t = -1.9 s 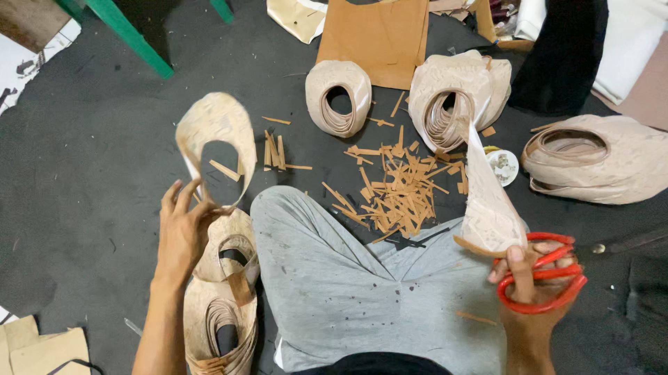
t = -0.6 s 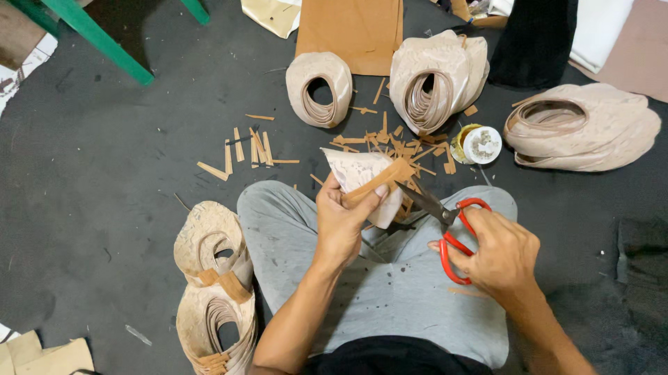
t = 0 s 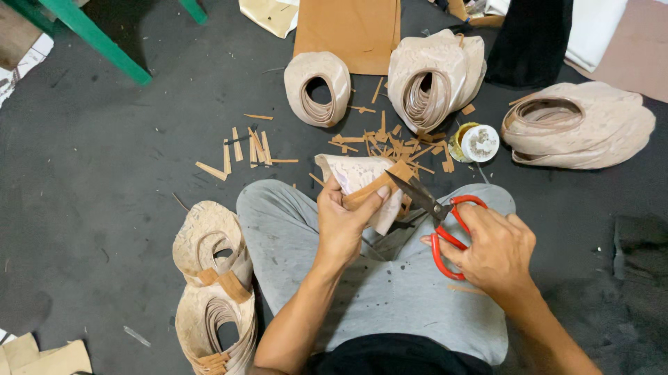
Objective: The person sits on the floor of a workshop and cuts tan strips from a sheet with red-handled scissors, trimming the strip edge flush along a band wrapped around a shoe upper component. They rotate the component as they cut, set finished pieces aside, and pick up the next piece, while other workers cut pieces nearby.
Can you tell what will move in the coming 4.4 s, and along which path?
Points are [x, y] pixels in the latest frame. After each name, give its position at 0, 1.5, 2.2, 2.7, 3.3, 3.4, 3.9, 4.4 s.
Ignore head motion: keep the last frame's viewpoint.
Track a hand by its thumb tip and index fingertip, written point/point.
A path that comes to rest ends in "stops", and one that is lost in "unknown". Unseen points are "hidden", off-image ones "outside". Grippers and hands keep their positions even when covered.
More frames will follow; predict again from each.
red-handled scissors: [439, 211] [455, 217] [449, 212] [449, 211] [480, 173] [459, 189] [475, 187] [462, 201]
beige shoe upper with tan band: [365, 187] [384, 191] [387, 201] [393, 198] [419, 213] [414, 233] [374, 184] [367, 196]
left hand: [385, 193]/[371, 169] [382, 206]/[383, 181] [392, 210]/[401, 195] [392, 215]/[399, 200] [380, 199]/[359, 175] [389, 225]/[382, 186] [371, 190]/[368, 175] [369, 188]/[363, 174]
right hand: [428, 242]/[461, 219] [450, 252]/[480, 215] [452, 248]/[477, 210] [454, 247]/[478, 216] [450, 211]/[458, 199] [444, 231]/[449, 217] [468, 216]/[486, 201] [466, 236]/[486, 189]

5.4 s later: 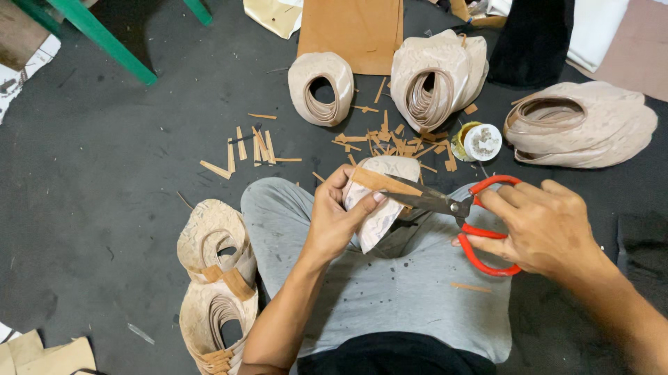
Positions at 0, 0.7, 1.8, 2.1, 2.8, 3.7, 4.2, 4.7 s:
red-handled scissors: [459, 209] [457, 211] [474, 196] [511, 182] [481, 169] [457, 183] [449, 187] [451, 187]
beige shoe upper with tan band: [380, 198] [404, 192] [408, 188] [404, 184] [343, 90] [322, 83] stops
left hand: [382, 195]/[376, 179] [381, 198]/[390, 188] [385, 196]/[392, 189] [379, 185]/[388, 179] [354, 125]/[349, 124] [239, 138]/[226, 123] [233, 242]/[231, 241] [259, 241]/[257, 246]
right hand: [464, 241]/[488, 202] [457, 247]/[486, 209] [468, 236]/[502, 204] [476, 207]/[496, 196] [460, 176]/[473, 172] [444, 176]/[457, 166] [442, 194]/[457, 176] [440, 192]/[456, 178]

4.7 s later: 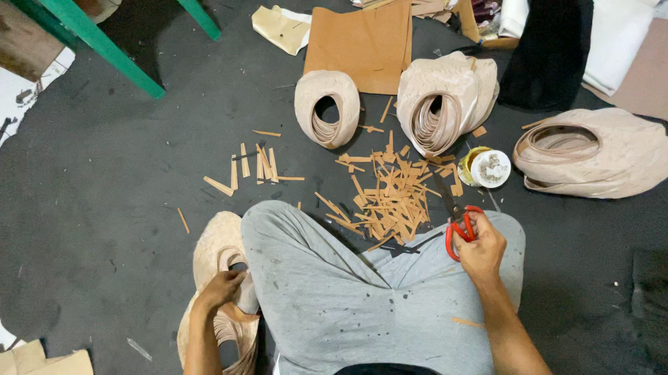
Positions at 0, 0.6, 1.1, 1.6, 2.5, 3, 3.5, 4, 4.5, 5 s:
red-handled scissors: [456, 213] [454, 212] [424, 218] [468, 206] [435, 240] [450, 240] [471, 249] [457, 240] [456, 244] [453, 244]
beige shoe upper with tan band: [222, 255] [105, 289] [234, 257] [389, 221] [360, 213] [356, 211] [362, 207] [384, 224] [381, 224] [387, 224]
beige shoe upper with tan band: hidden [208, 238] [175, 215] [198, 198] stops
left hand: [259, 260]/[258, 263] [158, 256]/[154, 257] [221, 238]/[232, 226] [388, 229]/[399, 227] [380, 222]/[368, 196] [371, 223]/[354, 189] [361, 217]/[362, 195] [382, 234]/[388, 212] [375, 235]/[384, 207] [382, 233]/[388, 209]
right hand: [446, 217]/[463, 204] [447, 216]/[462, 201] [399, 239]/[406, 227] [436, 238]/[442, 230] [421, 272]/[454, 245] [440, 264]/[457, 264] [456, 292]/[482, 246] [455, 280]/[478, 225] [452, 287]/[475, 226] [452, 286]/[478, 231]

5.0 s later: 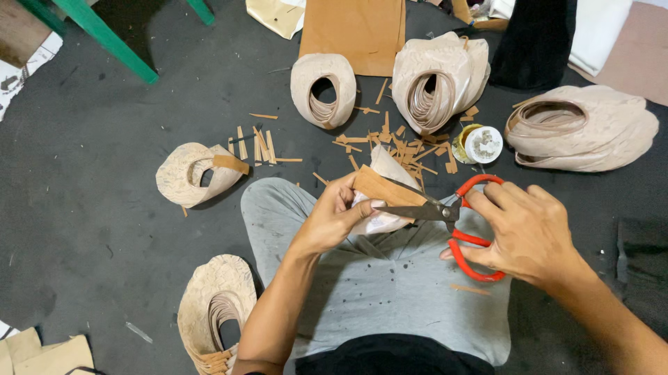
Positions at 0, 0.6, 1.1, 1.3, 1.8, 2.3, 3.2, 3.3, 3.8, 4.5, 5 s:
red-handled scissors: [450, 214] [458, 217] [444, 211] [446, 212] [494, 157] [443, 190] [460, 202] [458, 205] [460, 212] [459, 213] [457, 204]
beige shoe upper with tan band: [387, 192] [374, 185] [381, 191] [387, 192] [412, 189] [414, 230] [382, 182] [385, 186] [383, 187] [396, 189] [401, 187]
left hand: [381, 205]/[387, 182] [376, 199]/[385, 181] [394, 210]/[396, 205] [392, 210]/[399, 200] [407, 217]/[407, 189] [423, 242]/[416, 223] [382, 194]/[379, 174] [384, 199]/[382, 177] [382, 200]/[381, 178] [386, 202]/[395, 185] [388, 200]/[395, 184]
right hand: [450, 253]/[474, 199] [458, 254]/[483, 217] [449, 248]/[467, 205] [453, 250]/[471, 212] [446, 205]/[459, 186] [434, 222]/[434, 204] [459, 238]/[483, 188] [457, 243]/[481, 192] [462, 246]/[484, 205] [458, 249]/[485, 211] [461, 240]/[485, 206]

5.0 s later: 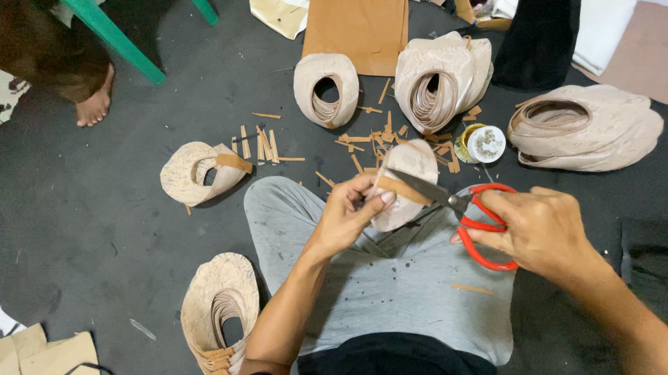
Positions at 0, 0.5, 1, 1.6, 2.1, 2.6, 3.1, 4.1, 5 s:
red-handled scissors: [459, 203] [497, 172] [473, 165] [468, 171] [461, 169] [460, 170] [412, 196] [434, 204] [534, 169]
beige shoe upper with tan band: [403, 185] [401, 181] [335, 90] [330, 80] stops
beige shoe upper with tan band: [202, 173] [202, 173] [202, 173] [202, 173] [201, 170] [212, 217] [306, 221] [341, 235] [428, 191]
beige shoe upper with tan band: hidden hidden hidden hidden hidden hidden hidden [292, 214] [223, 284]
left hand: [390, 199]/[397, 183] [385, 195]/[390, 178] [356, 133]/[351, 131] [333, 96]/[324, 76] [238, 150]/[207, 138] [230, 206]/[217, 191] [347, 274]/[339, 263] [296, 237]/[309, 220] [258, 266]/[247, 251]
right hand: [463, 239]/[487, 205] [467, 197]/[480, 196] [445, 168]/[459, 167] [443, 171]/[456, 167] [438, 171]/[450, 167] [437, 173]/[450, 168] [379, 223]/[390, 207] [389, 237]/[404, 223] [466, 196]/[489, 185]

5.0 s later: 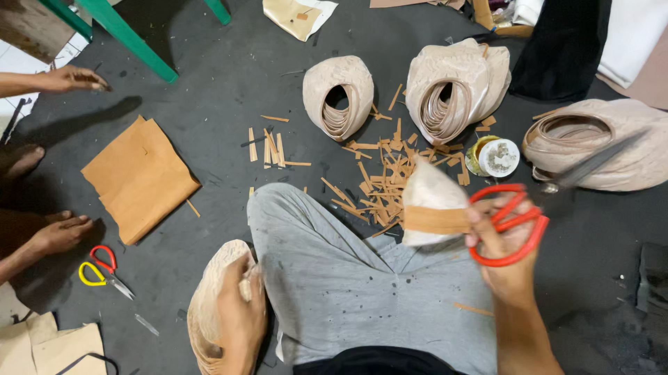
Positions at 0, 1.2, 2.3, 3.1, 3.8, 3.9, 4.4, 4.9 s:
red-handled scissors: [548, 190] [444, 222] [475, 227] [467, 225] [467, 226] [467, 227] [465, 218] [468, 189]
beige shoe upper with tan band: [434, 206] [379, 193] [377, 177] [400, 194] [398, 200] [399, 199] [403, 200] [410, 225]
left hand: [259, 271]/[249, 255] [392, 200]/[381, 178] [377, 195]/[374, 169] [395, 206]/[402, 181] [402, 212]/[409, 202] [402, 212]/[407, 202] [402, 212]/[407, 195] [388, 221]/[364, 182]
right hand: [474, 213]/[498, 203] [428, 255]/[463, 231] [459, 260]/[483, 228] [458, 264]/[493, 223] [462, 262]/[498, 231] [465, 262]/[497, 230] [466, 249]/[485, 220] [447, 235]/[453, 219]

